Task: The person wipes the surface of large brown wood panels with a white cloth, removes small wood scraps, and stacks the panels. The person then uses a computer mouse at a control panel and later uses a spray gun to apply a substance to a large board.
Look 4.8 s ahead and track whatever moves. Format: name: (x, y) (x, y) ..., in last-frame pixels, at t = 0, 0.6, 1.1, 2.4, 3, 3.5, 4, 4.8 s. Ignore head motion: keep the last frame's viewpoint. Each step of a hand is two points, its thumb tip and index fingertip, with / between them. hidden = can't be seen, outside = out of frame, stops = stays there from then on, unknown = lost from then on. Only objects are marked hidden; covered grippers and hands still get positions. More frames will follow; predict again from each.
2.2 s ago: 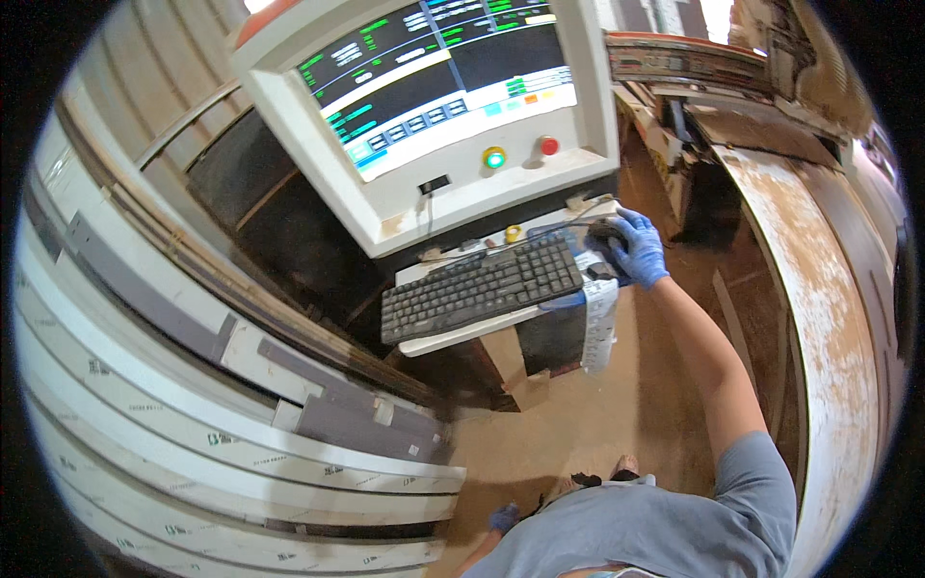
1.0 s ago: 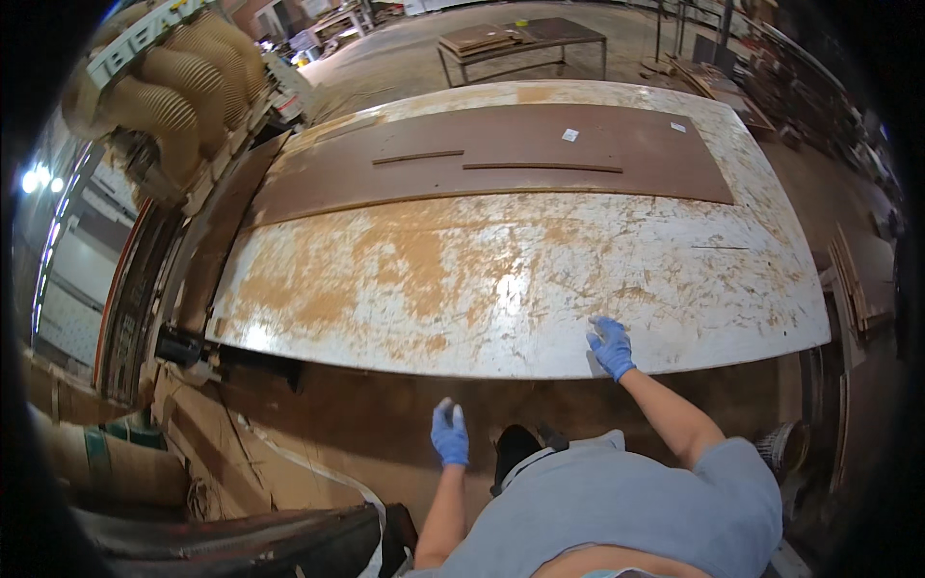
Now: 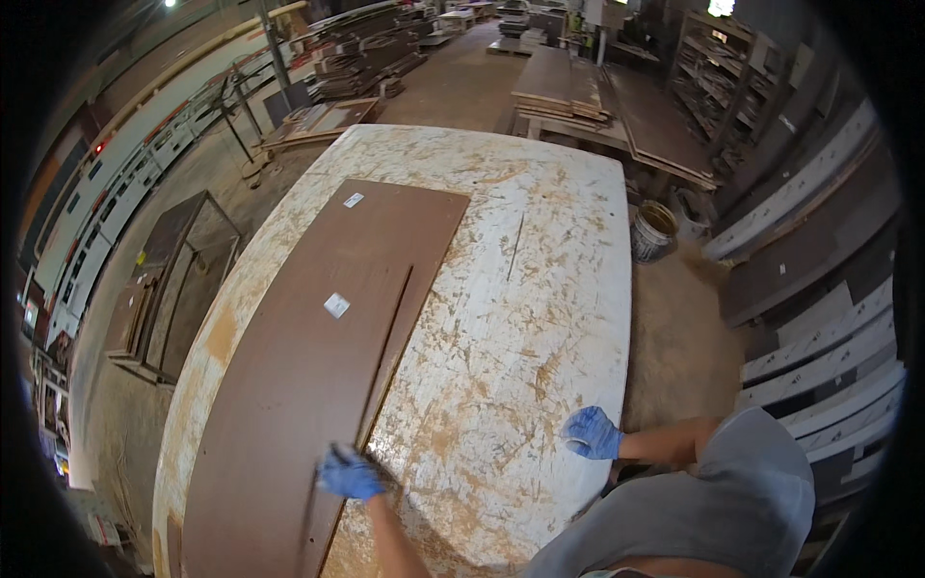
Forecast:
notched brown wood panel: (324, 387) (463, 333) (532, 304) (599, 136) (574, 84) stops
large brown wood panel: (282, 426) (282, 426) (282, 426) (282, 426) (282, 426) (347, 296) (328, 332) (514, 299)
left hand: (348, 446)/(332, 447) (504, 462)/(477, 468) (632, 355)/(611, 356) (628, 154)/(619, 155) (571, 245)/(559, 253) (467, 233)/(450, 231) (449, 229)/(441, 229) (608, 253)/(602, 266)
right hand: (570, 444)/(566, 435) (566, 438)/(562, 417) (646, 307)/(642, 314) (633, 138)/(629, 144) (538, 169)/(531, 172) (465, 209)/(450, 212) (467, 209)/(447, 209) (613, 235)/(603, 241)

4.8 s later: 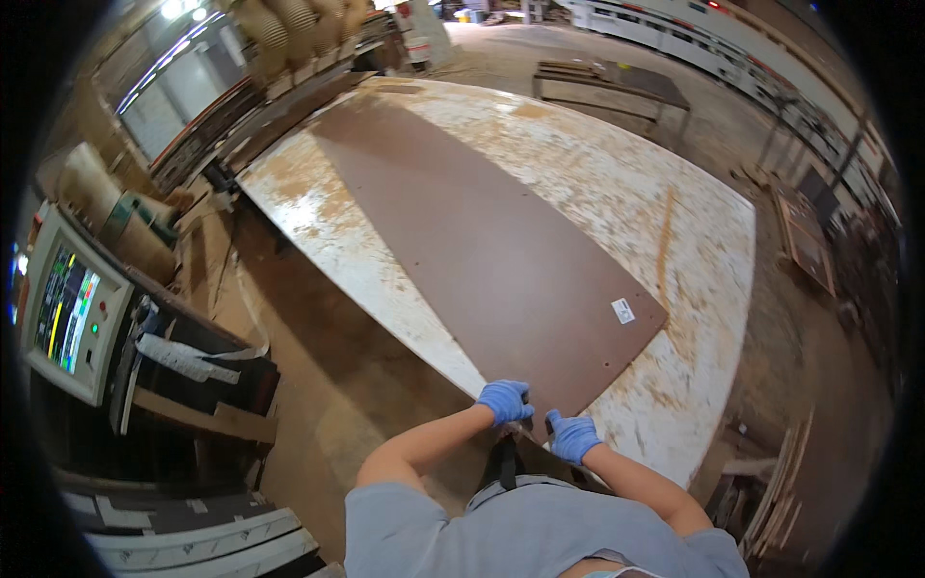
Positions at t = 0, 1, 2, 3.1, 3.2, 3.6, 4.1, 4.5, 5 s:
large brown wood panel: (484, 246) (539, 328) (605, 507) (671, 560) (681, 558) outside outside outside outside
left hand: (532, 408)/(522, 399) (431, 377)/(435, 379) (454, 469)/(478, 478) (534, 537)/(540, 538) (547, 564)/(551, 566) outside outside outside outside
right hand: (558, 438)/(556, 421) (571, 486)/(564, 478) outside outside outside outside outside outside outside

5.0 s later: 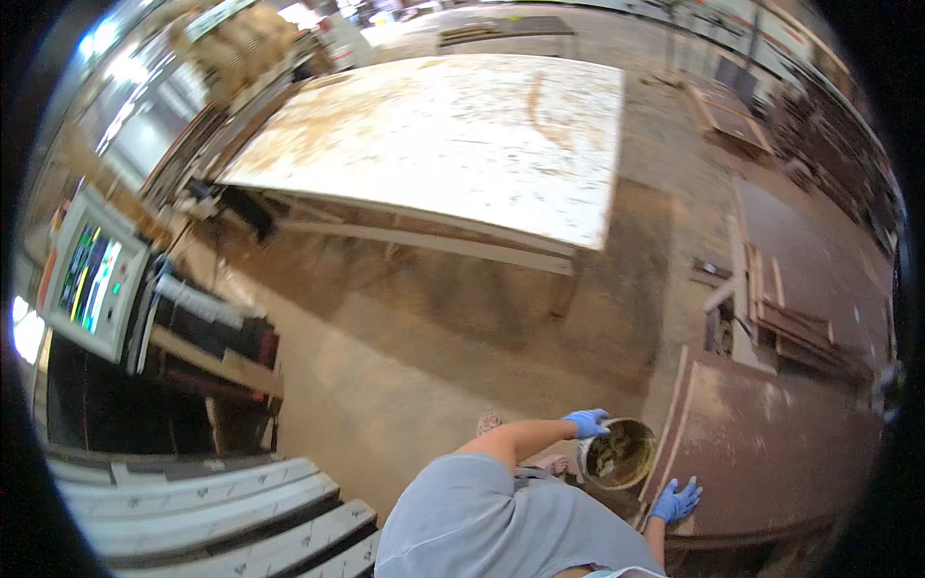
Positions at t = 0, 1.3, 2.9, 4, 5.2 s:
left hand: (606, 434)/(605, 415) (544, 291)/(543, 278) (599, 98)/(592, 99) (570, 89)/(569, 93) (433, 58)/(426, 57)
right hand: (676, 484)/(695, 481) (640, 333)/(648, 327) (729, 172)/(727, 175) (630, 76)/(631, 78) (490, 60)/(492, 63)

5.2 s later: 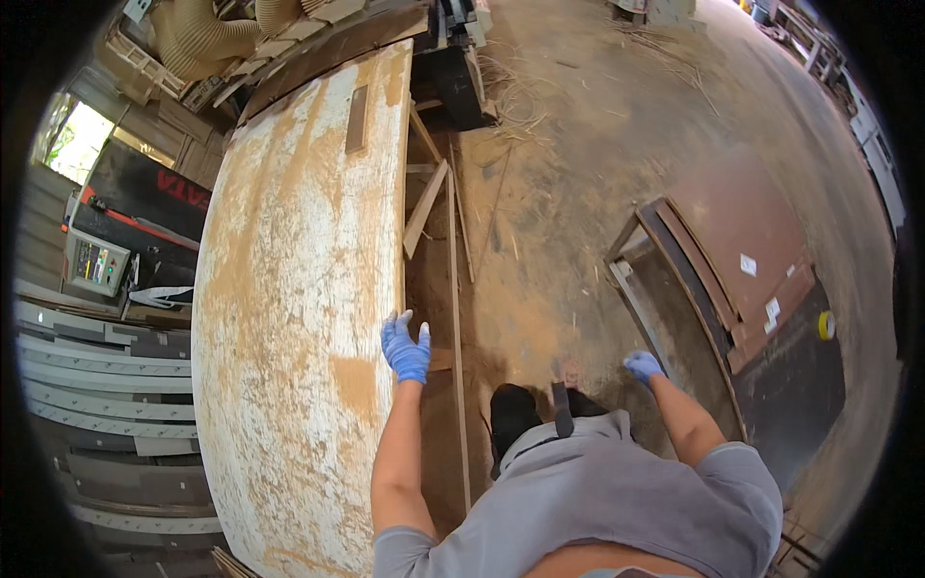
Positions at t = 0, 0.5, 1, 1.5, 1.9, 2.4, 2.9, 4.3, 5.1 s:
pair of long thin wood sticks: (477, 210) (477, 210) (477, 210) (481, 229) (480, 225) (489, 194) (528, 157) (615, 113) (479, 71)
left hand: (427, 328)/(410, 315) (407, 216)/(393, 195) (409, 201)/(395, 178) (414, 193)/(404, 178) (416, 192)/(407, 181) (407, 182)/(398, 172) (407, 212)/(396, 192) (403, 215)/(387, 190) (381, 152)/(356, 148)
right hand: (626, 368)/(629, 369) (533, 298)/(544, 298) (479, 282)/(492, 279) (480, 282)/(493, 278) (477, 285)/(485, 274) (504, 265)/(510, 263) (553, 240)/(558, 236) (639, 170)/(646, 161) (564, 118)/(562, 107)

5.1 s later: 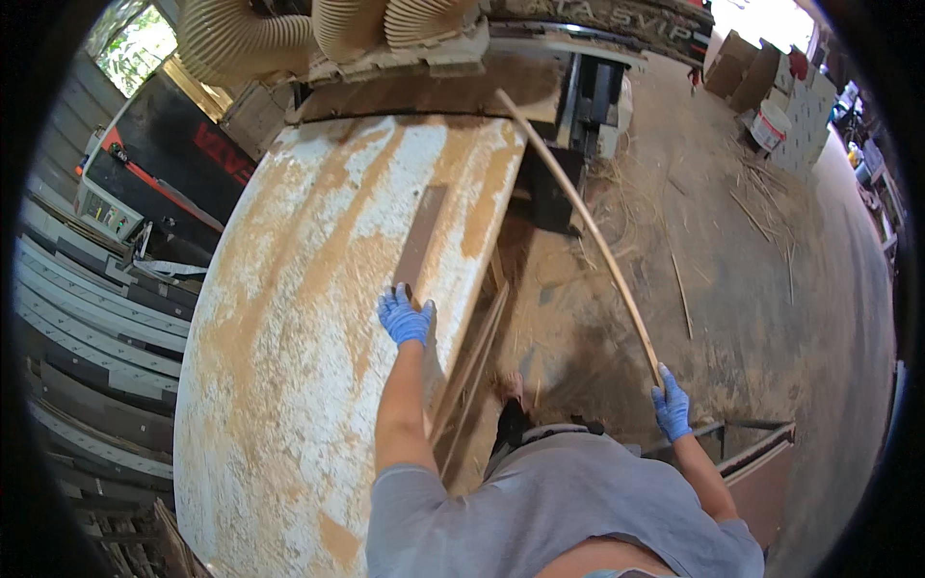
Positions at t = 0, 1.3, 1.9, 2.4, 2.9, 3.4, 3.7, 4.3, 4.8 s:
pair of long thin wood sticks: (596, 234) (380, 268) (481, 430) (522, 376) (687, 312) (725, 307) (748, 289) (792, 243) (809, 177)
short flat brown wood offcut: (419, 240) (258, 360) (281, 429) (360, 285) (595, 162) (691, 189) (712, 184) (740, 166) (801, 153)
left hand: (430, 304)/(401, 285) (310, 391)/(305, 398) (328, 449)/(324, 449) (382, 333)/(371, 334) (581, 214)/(572, 215) (664, 223)/(658, 199) (687, 209)/(680, 186) (732, 187)/(724, 190) (745, 145)/(728, 133)
right hand: (655, 389)/(662, 367) (503, 274)/(504, 280) (529, 382)/(506, 391) (644, 362)/(624, 352) (698, 452)/(707, 432) (709, 375)/(711, 374) (729, 350)/(733, 350) (786, 283)/(786, 285) (790, 184)/(785, 186)

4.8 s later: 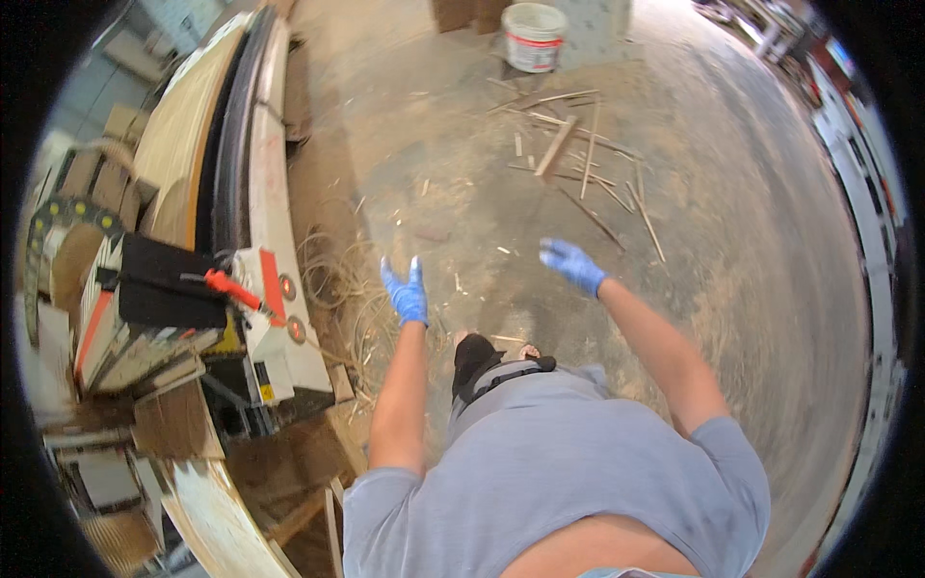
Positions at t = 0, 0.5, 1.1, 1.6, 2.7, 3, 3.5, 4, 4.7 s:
orange spray gun with hose: (234, 290) (232, 294) (258, 280) (198, 188) (356, 14) outside outside outside outside
left hand: (415, 259)/(381, 257) (251, 299)/(245, 308) (279, 295)/(277, 301) (218, 215)/(217, 224) (349, 36)/(349, 44) outside outside outside outside
right hand: (541, 256)/(540, 244) (526, 245)/(529, 247) (499, 223)/(503, 227) (513, 140)/(519, 143) (356, 28)/(358, 32) (395, 0)/(394, 6) outside/(314, 4) outside outside

